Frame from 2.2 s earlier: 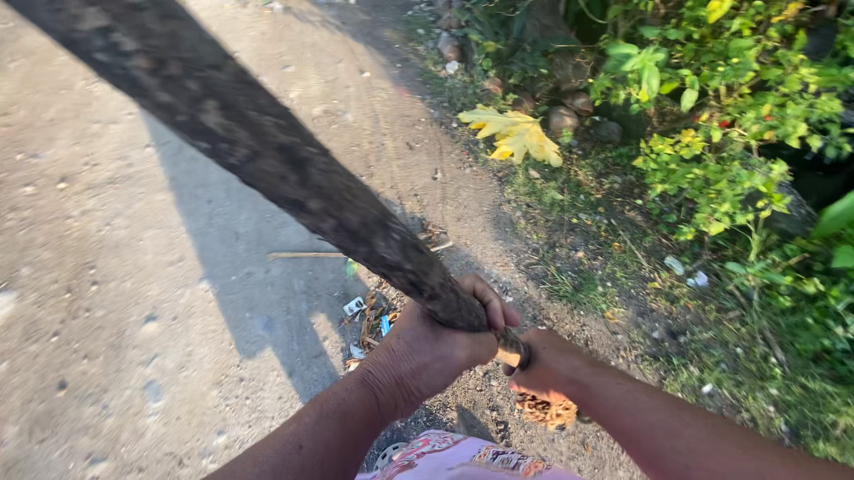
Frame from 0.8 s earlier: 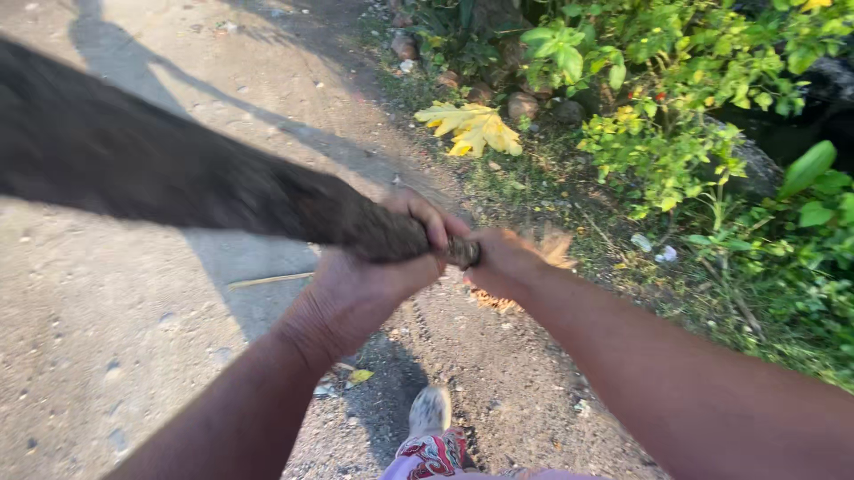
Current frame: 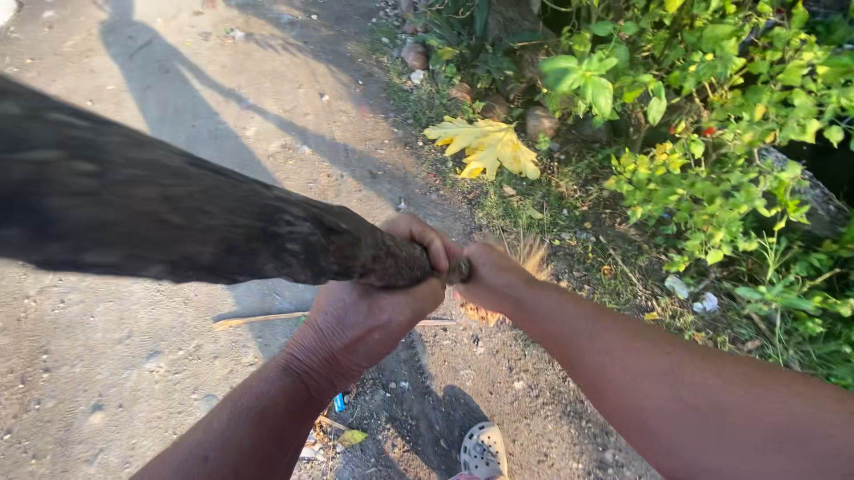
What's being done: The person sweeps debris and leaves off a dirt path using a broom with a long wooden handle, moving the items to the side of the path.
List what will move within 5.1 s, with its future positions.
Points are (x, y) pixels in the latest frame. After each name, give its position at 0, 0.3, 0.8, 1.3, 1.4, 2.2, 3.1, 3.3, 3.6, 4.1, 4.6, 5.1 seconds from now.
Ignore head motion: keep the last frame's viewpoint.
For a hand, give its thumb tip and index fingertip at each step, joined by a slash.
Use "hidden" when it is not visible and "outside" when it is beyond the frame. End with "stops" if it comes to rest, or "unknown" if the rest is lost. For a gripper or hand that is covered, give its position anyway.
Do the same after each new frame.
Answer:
stick broom with long wooden handle: (440, 267) (496, 236) (376, 271) (425, 312) (389, 357) outside outside outside outside outside outside outside
long thin pale stick: (283, 316) (283, 316) (316, 309) (448, 283) (433, 310) (342, 423) (342, 423) (342, 423) (342, 423) (342, 423) hidden hidden
pile of dry leaves and wrappers: (328, 429) (328, 429) (328, 429) (328, 429) (328, 429) (341, 354) outside outside hidden hidden hidden hidden
left hand: (437, 287)/(436, 267) (486, 239)/(478, 218) (399, 274)/(381, 263) (445, 317)/(428, 291) (419, 378)/(403, 353) outside outside outside unknown
right hand: (453, 290)/(456, 288) (529, 270)/(527, 266) (380, 312)/(374, 301) (455, 349)/(440, 345) (425, 394)/(399, 386) outside outside outside outside outside outside outside

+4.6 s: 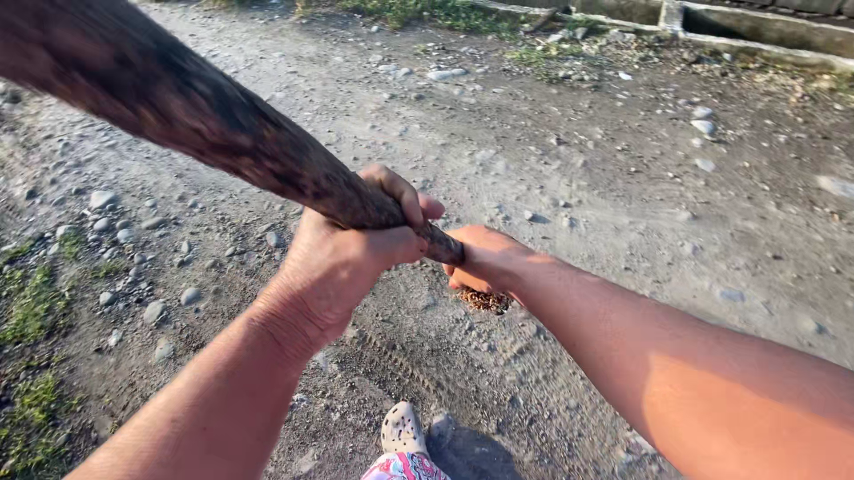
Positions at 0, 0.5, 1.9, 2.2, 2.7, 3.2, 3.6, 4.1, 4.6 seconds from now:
stick broom with long wooden handle: (434, 241) (407, 192) outside outside outside outside outside outside outside
left hand: (414, 247)/(411, 219) (370, 147)/(379, 141) outside outside outside outside outside outside outside
right hand: (454, 282)/(454, 274) (461, 273)/(459, 265) (171, 35)/(182, 32) (109, 29)/(119, 28) outside outside outside outside outside

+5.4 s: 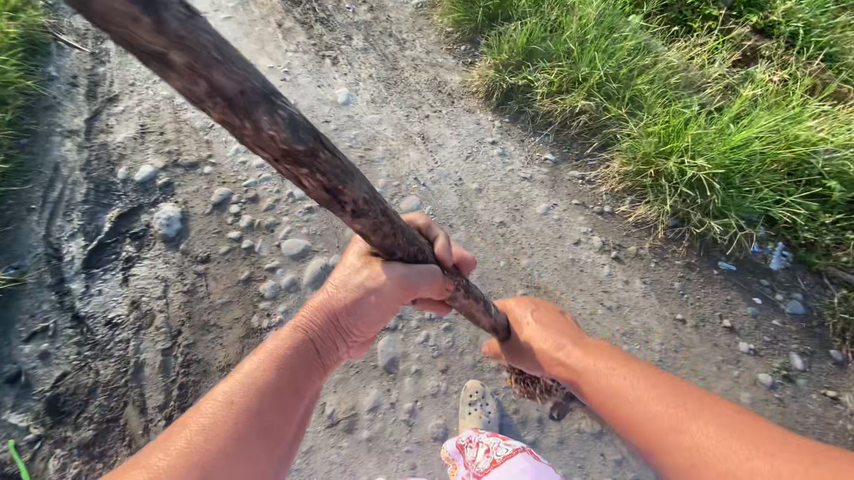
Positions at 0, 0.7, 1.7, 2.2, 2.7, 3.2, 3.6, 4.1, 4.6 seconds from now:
stick broom with long wooden handle: (470, 301) (524, 122) (512, 3) outside outside outside outside outside outside
left hand: (443, 284)/(443, 262) (517, 61)/(516, 45) outside outside outside outside outside outside outside
right hand: (489, 353)/(495, 332) (529, 185)/(532, 172) (518, 67)/(520, 58) outside outside outside outside outside outside

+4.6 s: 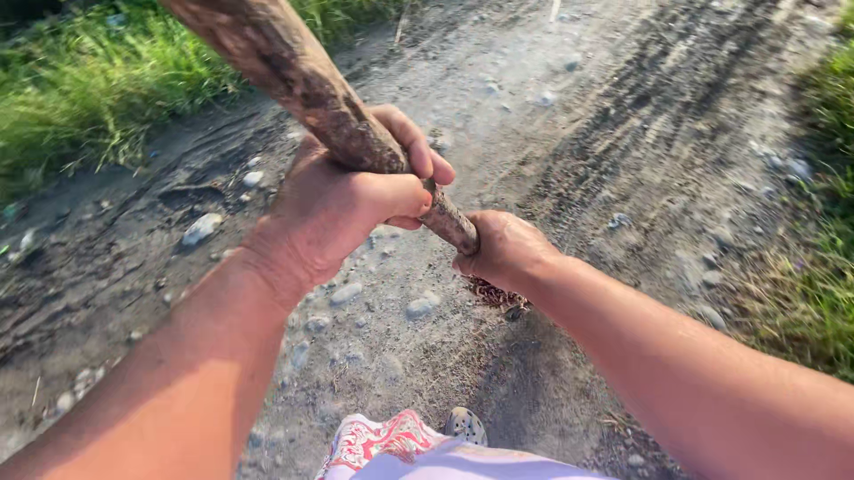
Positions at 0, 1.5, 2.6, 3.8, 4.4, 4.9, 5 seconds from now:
stick broom with long wooden handle: (447, 220) outside outside outside (77, 366) outside outside
left hand: (414, 199)/(423, 170) outside unknown
right hand: (457, 272)/(466, 249) outside outside outside (180, 368)/(161, 360) outside outside

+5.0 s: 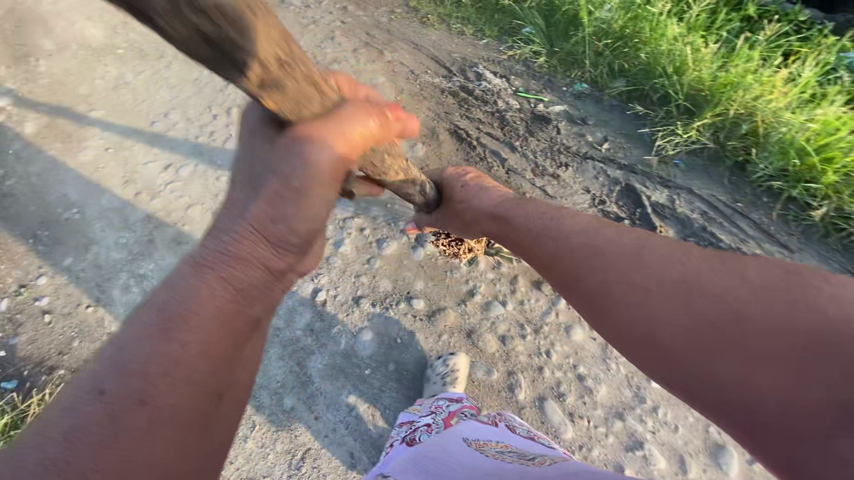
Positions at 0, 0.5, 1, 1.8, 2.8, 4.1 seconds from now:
stick broom with long wooden handle: (400, 176) (480, 181) (427, 81) (595, 86) outside outside
left hand: (386, 109)/(396, 120) (469, 103)/(476, 119) (442, 3)/(435, 23) outside outside outside
right hand: (409, 234)/(423, 207) (476, 239)/(497, 232) (417, 131)/(426, 113) (571, 150)/(583, 145) (835, 231)/(836, 216) outside

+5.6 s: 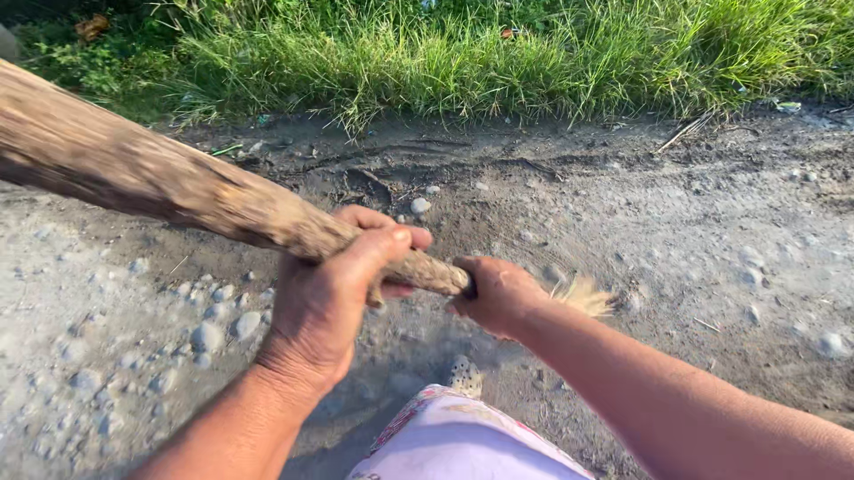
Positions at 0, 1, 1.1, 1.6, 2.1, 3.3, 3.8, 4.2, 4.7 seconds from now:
stick broom with long wooden handle: (427, 272) outside outside hidden hidden hidden hidden hidden hidden
right hand: (452, 309)/(455, 287) outside/(701, 428) outside/(789, 479) outside unknown

